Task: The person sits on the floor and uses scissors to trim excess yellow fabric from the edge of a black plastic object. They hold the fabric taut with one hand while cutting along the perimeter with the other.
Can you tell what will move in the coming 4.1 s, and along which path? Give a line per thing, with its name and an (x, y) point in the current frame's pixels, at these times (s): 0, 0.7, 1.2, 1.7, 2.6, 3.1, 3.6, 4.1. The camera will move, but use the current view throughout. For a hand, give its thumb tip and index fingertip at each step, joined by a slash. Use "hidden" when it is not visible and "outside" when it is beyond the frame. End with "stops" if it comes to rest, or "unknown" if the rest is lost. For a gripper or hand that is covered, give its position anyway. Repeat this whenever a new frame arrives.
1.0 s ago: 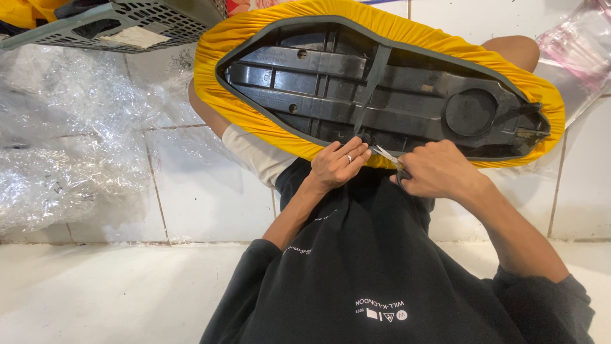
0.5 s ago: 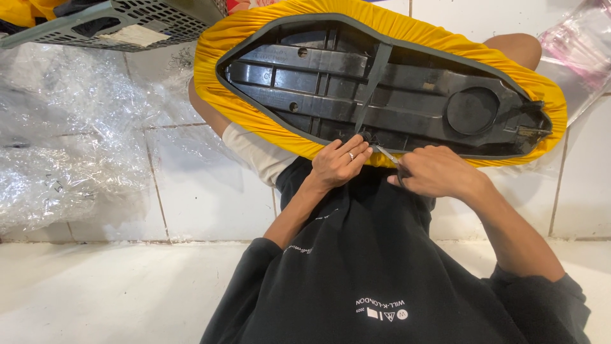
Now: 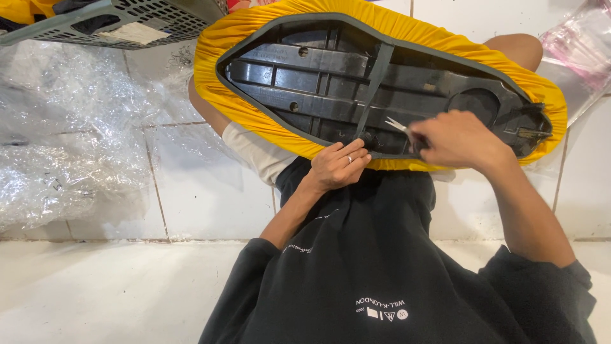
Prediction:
black plastic seat with yellow fabric cover: (379, 87) (381, 87) (379, 88) (377, 88) (344, 92) (348, 93) (353, 93) (358, 94)
scissors: (407, 132) (387, 137) (410, 135) (383, 146) (168, 88) (172, 60) (171, 58) (245, 53)
left hand: (365, 156)/(369, 158) (364, 159)/(367, 161) (364, 162)/(368, 159) (364, 160)/(365, 160) (379, 162)/(383, 157) unknown
right hand: (421, 154)/(424, 149) (382, 141)/(386, 137) (389, 133)/(403, 137) (395, 142)/(389, 138) (182, 83)/(167, 81) (176, 61)/(168, 55) (179, 58)/(166, 52) (231, 57)/(228, 29)

